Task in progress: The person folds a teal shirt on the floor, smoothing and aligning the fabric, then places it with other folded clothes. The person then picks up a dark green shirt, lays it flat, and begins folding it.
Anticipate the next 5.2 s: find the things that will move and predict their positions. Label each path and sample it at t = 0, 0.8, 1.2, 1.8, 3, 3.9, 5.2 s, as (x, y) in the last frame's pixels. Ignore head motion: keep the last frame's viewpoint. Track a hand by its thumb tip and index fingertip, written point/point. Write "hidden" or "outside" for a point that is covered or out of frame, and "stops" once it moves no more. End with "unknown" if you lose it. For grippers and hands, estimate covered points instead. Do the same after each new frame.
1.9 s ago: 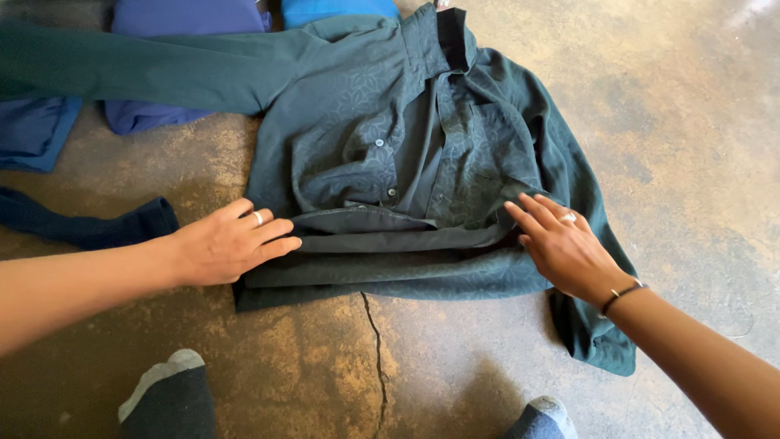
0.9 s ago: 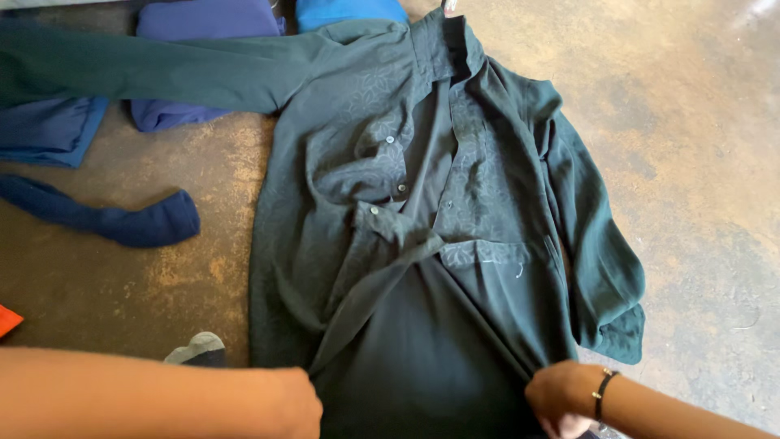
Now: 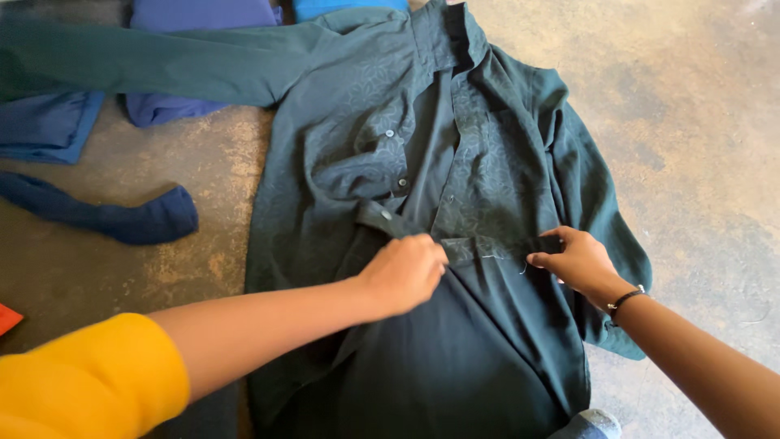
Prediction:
left hand: (439, 269)/(440, 268) (409, 340)/(403, 339) (419, 287)/(424, 277) outside/(432, 437) (313, 397)/(334, 359) (232, 419)/(236, 404) outside
right hand: (533, 260)/(546, 241) (473, 322)/(472, 304) outside/(403, 425) (423, 314)/(430, 337) (423, 392)/(428, 377) (425, 388)/(429, 375) outside/(543, 433)

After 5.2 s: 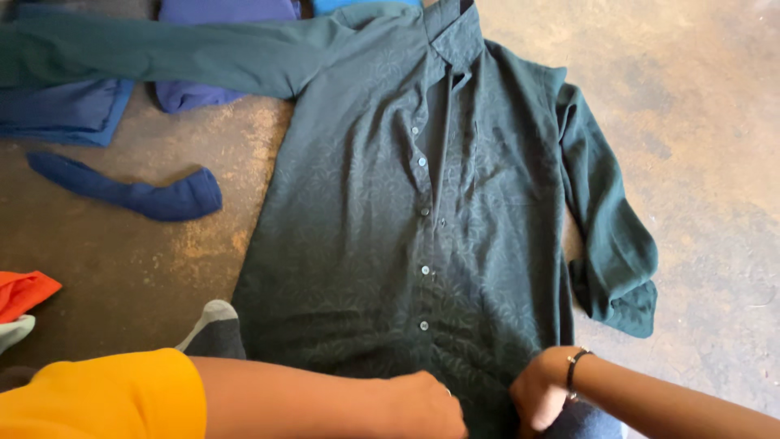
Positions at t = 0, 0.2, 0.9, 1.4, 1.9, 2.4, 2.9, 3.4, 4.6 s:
dark green button-up shirt: (424, 210) (418, 210) (426, 204) (422, 186) (424, 190) (425, 181) (426, 160) (428, 172) (424, 178)
left hand: outside/(432, 435) (456, 334)/(441, 326) (436, 156)/(415, 140) (376, 86)/(354, 76) (295, 93)/(281, 128) (292, 93)/(276, 105) (351, 81)/(328, 94) (458, 145)/(467, 132) (427, 95)/(416, 81)
right hand: (531, 428)/(550, 423) (503, 341)/(517, 349) (449, 167)/(454, 171) (493, 115)/(514, 106) (539, 136)/(555, 167) (556, 133)/(572, 149) (501, 96)/(527, 97) (476, 71)/(481, 66) (452, 53)/(456, 61)

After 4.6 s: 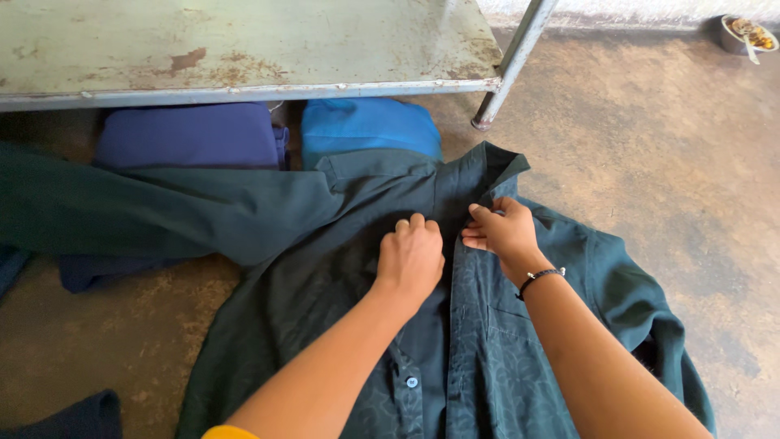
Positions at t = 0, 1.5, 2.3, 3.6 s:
dark green button-up shirt: (433, 378) (441, 378) (449, 386) outside
left hand: (440, 255)/(428, 238) (455, 163)/(439, 172) (471, 323)/(453, 320) outside
right hand: (474, 205)/(479, 212) (481, 197)/(487, 206) (446, 260)/(452, 261) (400, 436)/outside

